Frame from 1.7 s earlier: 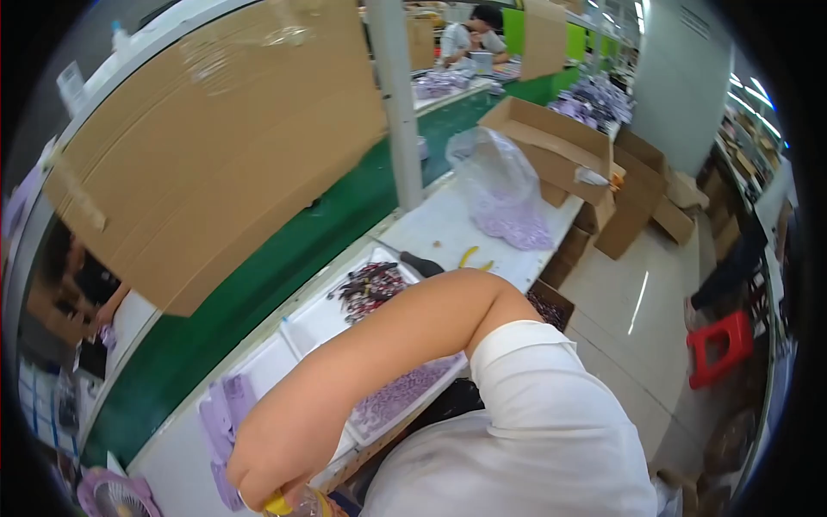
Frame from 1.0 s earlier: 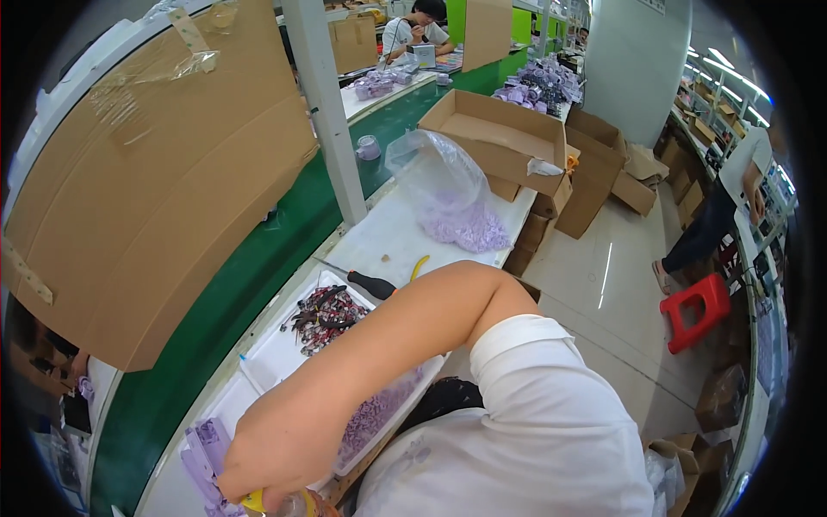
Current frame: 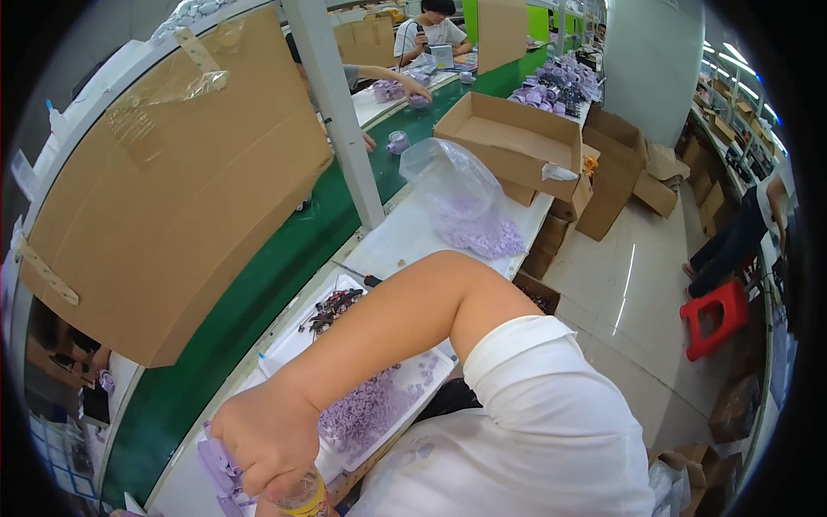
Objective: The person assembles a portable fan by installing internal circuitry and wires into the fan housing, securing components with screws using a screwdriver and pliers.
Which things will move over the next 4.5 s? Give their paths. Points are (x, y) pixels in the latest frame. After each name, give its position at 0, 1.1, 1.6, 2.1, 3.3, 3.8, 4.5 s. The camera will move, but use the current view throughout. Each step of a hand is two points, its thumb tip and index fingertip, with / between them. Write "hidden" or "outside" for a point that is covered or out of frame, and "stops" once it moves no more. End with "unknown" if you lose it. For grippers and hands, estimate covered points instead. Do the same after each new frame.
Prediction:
purple plastic fan housing: hidden hidden hidden hidden (216, 475) (316, 448) (333, 435)
right hand: (271, 492)/(267, 467) (292, 379)/(280, 380) (315, 385)/(306, 387) (332, 389)/(324, 391) (421, 337)/(412, 335) (347, 339)/(337, 338) (332, 345)/(330, 342)

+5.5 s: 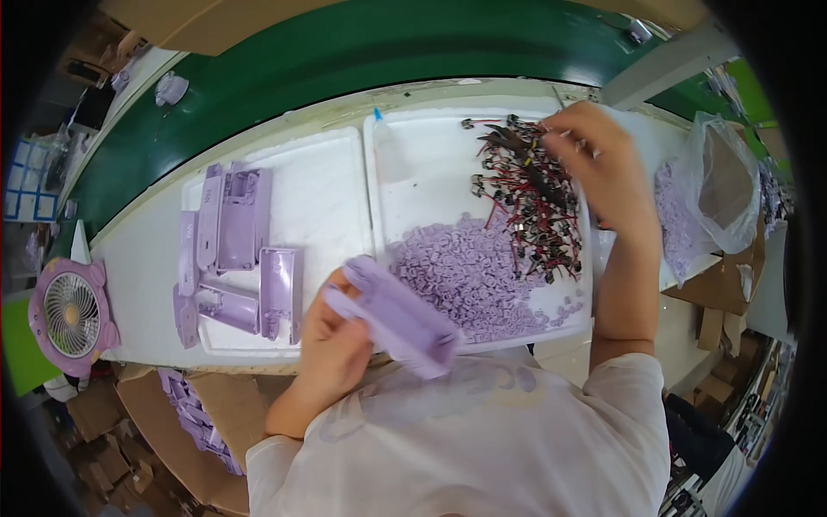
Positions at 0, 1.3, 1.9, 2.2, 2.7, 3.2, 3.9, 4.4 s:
purple plastic fan housing: (397, 317) (337, 331) (354, 309) (338, 304) (342, 323) (312, 314) (316, 333) (309, 321)
black and orange screwdriver: (574, 137) (488, 299) (479, 283) (471, 285) (472, 314) (449, 297) (451, 334) (438, 326)
left hand: (369, 325)/(369, 261) (320, 326)/(365, 300) (365, 293)/(366, 262) (344, 277)/(342, 258) (361, 305)/(347, 293) (333, 294)/(326, 283) (338, 328)/(321, 303) (327, 305)/(309, 291)
right hand: (555, 147)/(553, 134) (532, 321)/(518, 296) (542, 309)/(507, 290) (507, 313)/(480, 297) (500, 344)/(479, 324) (482, 330)/(459, 307) (501, 353)/(469, 327) (485, 349)/(454, 317)

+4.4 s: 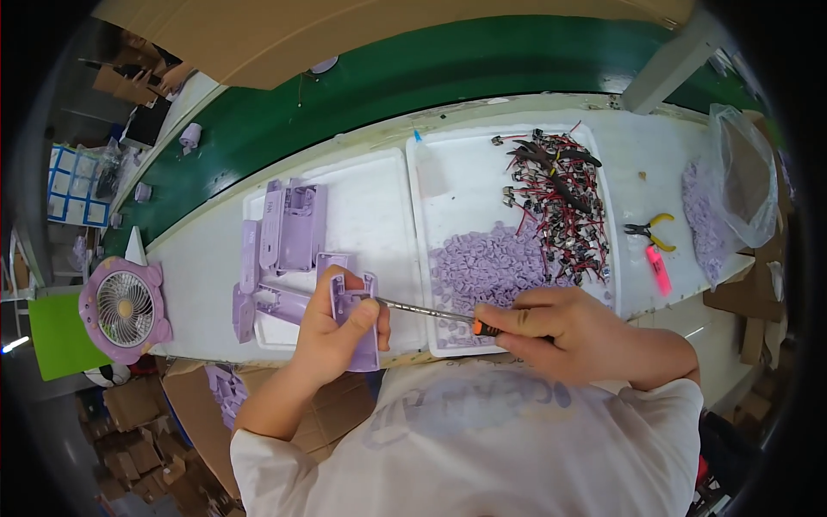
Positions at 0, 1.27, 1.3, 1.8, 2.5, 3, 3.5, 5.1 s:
purple plastic fan housing: (355, 318) (383, 332) (382, 340) (403, 384) (407, 315) (424, 331) (426, 327) (454, 343)
black and orange screwdriver: (468, 322) (490, 331) (492, 336) (531, 388) (626, 162) (608, 166) stops
left hand: (371, 303)/(356, 292) (408, 314)/(397, 304) (411, 324)/(400, 313) (421, 405)/(414, 368) (359, 286)/(408, 271) (408, 334)/(416, 284) (404, 331)/(424, 276) (473, 371)/(440, 306)
right hand: (512, 344)/(482, 313) (528, 341)/(504, 315) (532, 342)/(507, 318) (579, 406)/(545, 376) (638, 196)/(635, 166) (519, 219)/(508, 210) (503, 241)/(498, 230) (461, 329)/(469, 314)

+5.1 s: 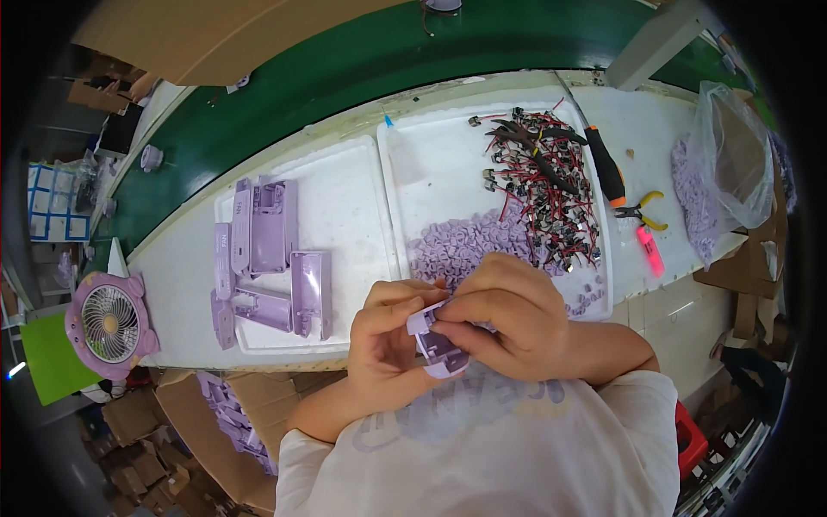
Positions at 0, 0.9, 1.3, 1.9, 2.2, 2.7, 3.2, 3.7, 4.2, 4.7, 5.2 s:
purple plastic fan housing: (438, 341) (446, 325) (436, 296) (426, 320) (422, 325) (412, 319) (417, 332) (420, 338) (420, 336) (412, 323) (421, 313)
black needle-nose pliers: (534, 142) (534, 142) (534, 142) (534, 142) (539, 142) (596, 145) (494, 301) (495, 304) (492, 303) (498, 286) (510, 209)
left hand: (461, 368)/(420, 304) (466, 355)/(424, 291) (432, 316)/(420, 253) (404, 307)/(426, 269) (400, 310)/(421, 275) (375, 311)/(405, 265) (419, 379)/(403, 290) (429, 386)/(410, 294) (429, 384)/(412, 297) (414, 368)/(398, 281) (414, 331)/(408, 264)
right hand: (445, 326)/(453, 310) (452, 300)/(458, 277) (589, 180)/(591, 163) (590, 172)/(597, 150) (541, 173)/(554, 159) (615, 201)/(594, 176) (535, 333)/(536, 312) (535, 328)/(530, 310) (535, 328)/(535, 309) (542, 319)/(539, 298) (480, 281)/(494, 259)

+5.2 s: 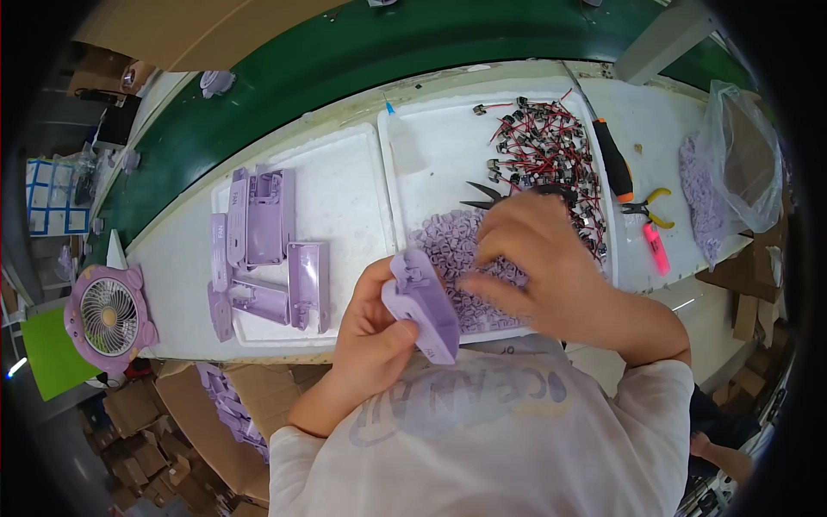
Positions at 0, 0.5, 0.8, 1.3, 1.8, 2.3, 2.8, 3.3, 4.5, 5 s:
purple plastic fan housing: (421, 308) (438, 309) (441, 311) (434, 307) (425, 308) (441, 319) (418, 329) (416, 313) (429, 325) (425, 314)
black needle-nose pliers: (514, 200) (514, 200) (514, 200) (514, 200) (511, 207) (462, 250) (449, 254) (490, 262) (499, 285) (496, 277)
left hand: (414, 327)/(408, 257) (448, 350)/(419, 273) (453, 353)/(429, 276) (432, 334)/(411, 258) (409, 320)/(414, 257) (419, 349)/(439, 258) (365, 341)/(418, 253) (403, 354)/(398, 260) (439, 377)/(414, 281) (436, 367)/(408, 275)
right hand: (483, 276)/(497, 254) (446, 299)/(461, 279) (454, 293)/(457, 272) (485, 247)/(496, 236) (544, 203)/(541, 187) (501, 248)/(493, 231) (497, 287)/(465, 223) (514, 280)/(493, 244) (529, 288)/(486, 248) (522, 281)/(482, 244)

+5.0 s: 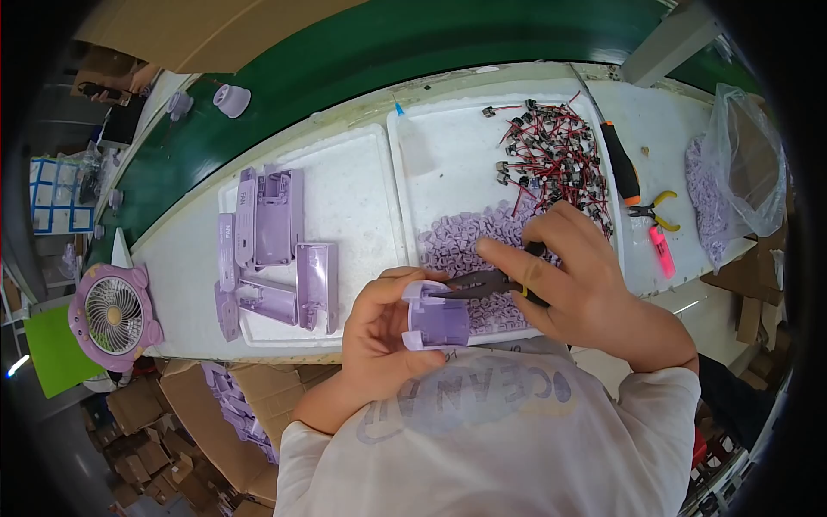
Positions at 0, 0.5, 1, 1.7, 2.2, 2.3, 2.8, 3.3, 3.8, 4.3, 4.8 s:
purple plastic fan housing: (435, 317) (427, 324) (428, 330) (420, 301) (439, 294) (437, 293) (400, 306) (430, 289) (432, 270) (413, 298) (417, 331)
black needle-nose pliers: (507, 280) (505, 281) (498, 286) (542, 237) (495, 270) (488, 278) (554, 157) (560, 154) (566, 151) (572, 147) (572, 147)
left hand: (446, 369)/(420, 278) (446, 379)/(402, 278) (453, 362)/(401, 289) (399, 313)/(417, 253) (460, 330)/(469, 279) (462, 335)/(463, 269) (411, 330)/(415, 277) (462, 323)/(473, 295) (418, 263)/(473, 245) (412, 321)/(465, 275) (473, 365)/(456, 288)
right hand: (531, 284)/(493, 247) (528, 294)/(491, 240) (522, 297)/(485, 246) (539, 250)/(523, 212) (490, 292)/(486, 268) (488, 288)/(483, 267) (532, 189)/(530, 169) (488, 214)/(489, 209) (509, 232)/(497, 227) (522, 283)/(500, 264) (488, 314)/(484, 304)

